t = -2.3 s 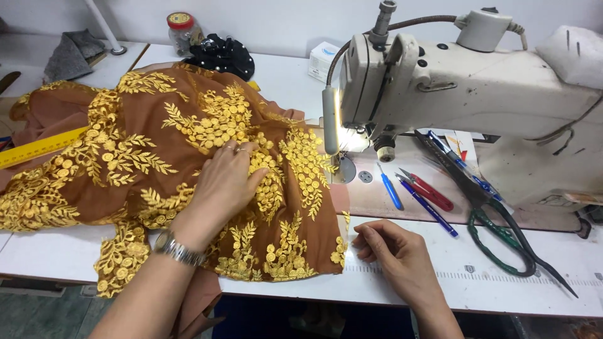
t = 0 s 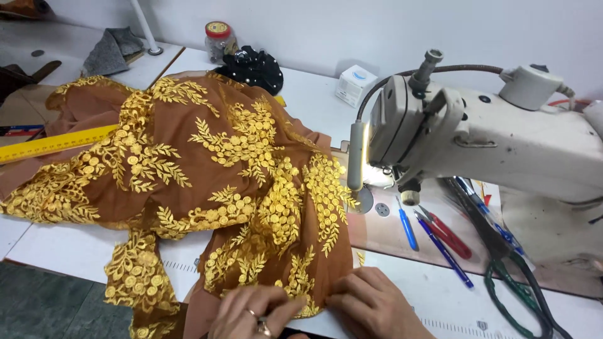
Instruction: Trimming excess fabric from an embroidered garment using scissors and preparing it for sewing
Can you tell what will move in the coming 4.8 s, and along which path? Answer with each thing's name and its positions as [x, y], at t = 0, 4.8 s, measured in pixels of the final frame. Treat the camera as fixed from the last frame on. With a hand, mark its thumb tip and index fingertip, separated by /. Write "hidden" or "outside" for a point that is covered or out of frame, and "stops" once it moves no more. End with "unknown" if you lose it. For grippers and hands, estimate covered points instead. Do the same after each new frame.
blue seam ripper: [407, 227] [405, 285]
left hand: [305, 336]/[305, 297] [145, 329]/[131, 273]
right hand: [332, 309]/[325, 298] [378, 271]/[364, 259]

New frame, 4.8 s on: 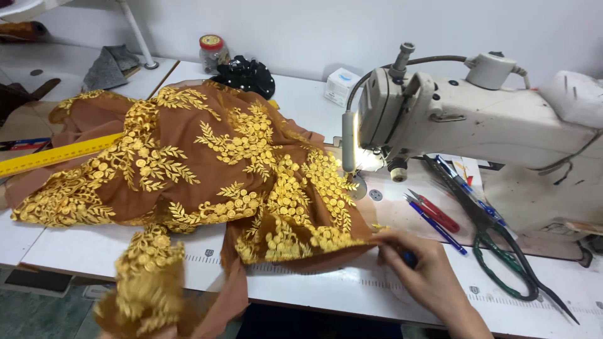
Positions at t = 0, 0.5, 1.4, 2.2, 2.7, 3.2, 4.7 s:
brown garment with gold embroidery: [203, 179] [203, 171] [213, 161] [224, 153] [224, 154] [223, 154] [225, 159]
blue seam ripper: [408, 256] [431, 233] [436, 240] [435, 235] [437, 225] [387, 239] [367, 254]
left hand: [171, 314]/[152, 266] [250, 216]/[229, 191] [285, 209]/[300, 192] [308, 182]/[319, 187] [308, 179]/[319, 185] [310, 205]/[326, 190] [293, 266]/[314, 235]
right hand: [382, 248]/[369, 239] [408, 224]/[398, 215] [412, 222]/[401, 217] [417, 218]/[405, 213] [425, 215]/[411, 213] [364, 229]/[364, 209] [346, 252]/[343, 253]

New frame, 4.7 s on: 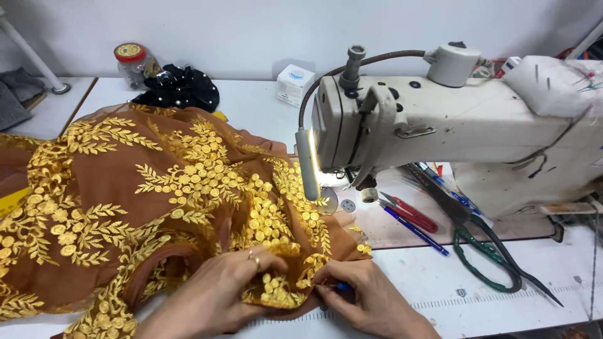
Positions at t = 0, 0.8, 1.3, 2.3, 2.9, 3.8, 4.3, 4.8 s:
brown garment with gold embroidery: [155, 207] [138, 221] [53, 248] [106, 241] [116, 244] [128, 242] [134, 250] [137, 244]
blue seam ripper: [342, 286] [328, 266] [374, 266] [305, 257] [355, 240] [365, 235] [366, 241] [368, 244]
left hand: [263, 314]/[281, 272] [151, 316]/[164, 277] [118, 242]/[153, 234] outside [290, 255]/[295, 230] [269, 280]/[262, 260] [261, 271]/[258, 276] [282, 275]/[286, 268]
right hand: [319, 289]/[316, 290] [305, 273]/[293, 257] [339, 254]/[325, 266] [276, 276]/[281, 267] [329, 251]/[326, 250] [345, 242]/[337, 244] [335, 249]/[332, 243] [346, 244]/[337, 233]

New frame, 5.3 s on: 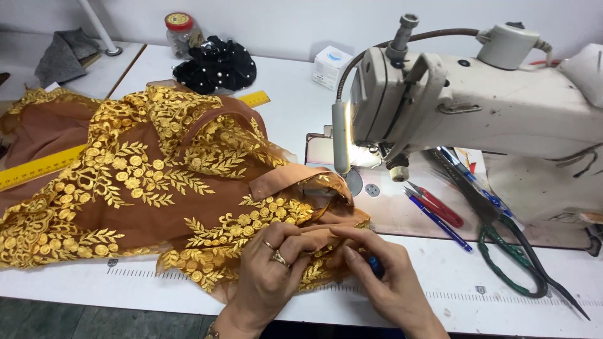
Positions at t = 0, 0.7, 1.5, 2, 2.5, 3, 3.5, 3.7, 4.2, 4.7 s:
blue seam ripper: [374, 264] [373, 259] [364, 273] [358, 277] [355, 280] [368, 266] [366, 258] [370, 255] [366, 257] [370, 276]
left hand: [310, 244]/[314, 238] [297, 246]/[298, 259] [296, 246]/[298, 261] [298, 247]/[299, 261] [298, 247]/[299, 261] [298, 246]/[299, 262] [313, 246]/[307, 252] [309, 244]/[307, 247] [295, 254]/[304, 261] [303, 246]/[299, 261]
right hand: [347, 251]/[331, 233] [346, 245]/[331, 233] [341, 264]/[332, 246] [335, 271]/[331, 260] [331, 274]/[325, 264] [343, 260]/[332, 238] [348, 245]/[334, 225] [350, 243]/[338, 224] [348, 245]/[333, 227] [344, 260]/[330, 249]

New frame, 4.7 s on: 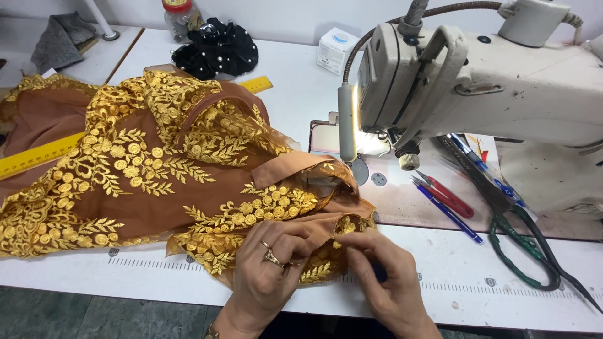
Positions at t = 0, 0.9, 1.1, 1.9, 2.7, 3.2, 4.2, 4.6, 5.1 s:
blue seam ripper: [377, 268] [355, 270] [355, 270] [354, 270] [349, 268] [377, 270] [378, 254] [382, 270] [378, 275]
left hand: [307, 237]/[303, 252] [302, 235]/[297, 253] [303, 235]/[296, 253] [306, 236]/[297, 253] [314, 239]/[300, 255] [313, 242]/[308, 251] [319, 246]/[318, 247] [320, 247]/[317, 252] [316, 251]/[323, 253]
right hand: [350, 252]/[336, 240] [332, 264]/[327, 256] [333, 264]/[327, 257] [332, 264]/[327, 258] [330, 266]/[323, 242] [356, 250]/[340, 234] [343, 252]/[338, 246] [348, 267]/[347, 267] [351, 260]/[329, 244]

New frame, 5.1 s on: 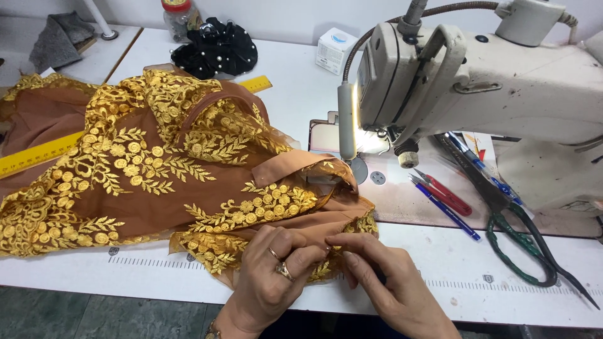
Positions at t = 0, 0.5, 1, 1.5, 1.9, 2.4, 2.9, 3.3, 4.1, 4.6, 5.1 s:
blue seam ripper: [377, 272] [378, 278] [376, 278] [373, 275] [372, 271] [370, 267] [368, 263] [370, 269] [374, 281] [365, 276] [368, 256]
left hand: [316, 249]/[322, 251] [316, 249]/[315, 255] [319, 250]/[316, 255] [320, 249]/[317, 255] [317, 247]/[311, 259] [318, 246]/[314, 257] [324, 248]/[321, 248] [320, 251]/[321, 257] [322, 252]/[319, 256] [321, 252]/[318, 258] [327, 248]/[324, 255]
right hand: [350, 258]/[328, 242] [347, 264]/[328, 243] [344, 264]/[329, 243] [344, 263]/[330, 241] [344, 253]/[323, 243] [394, 233]/[377, 227] [342, 254]/[331, 236] [359, 251]/[337, 236] [345, 268]/[332, 244] [340, 259]/[325, 242] [367, 233]/[347, 224]

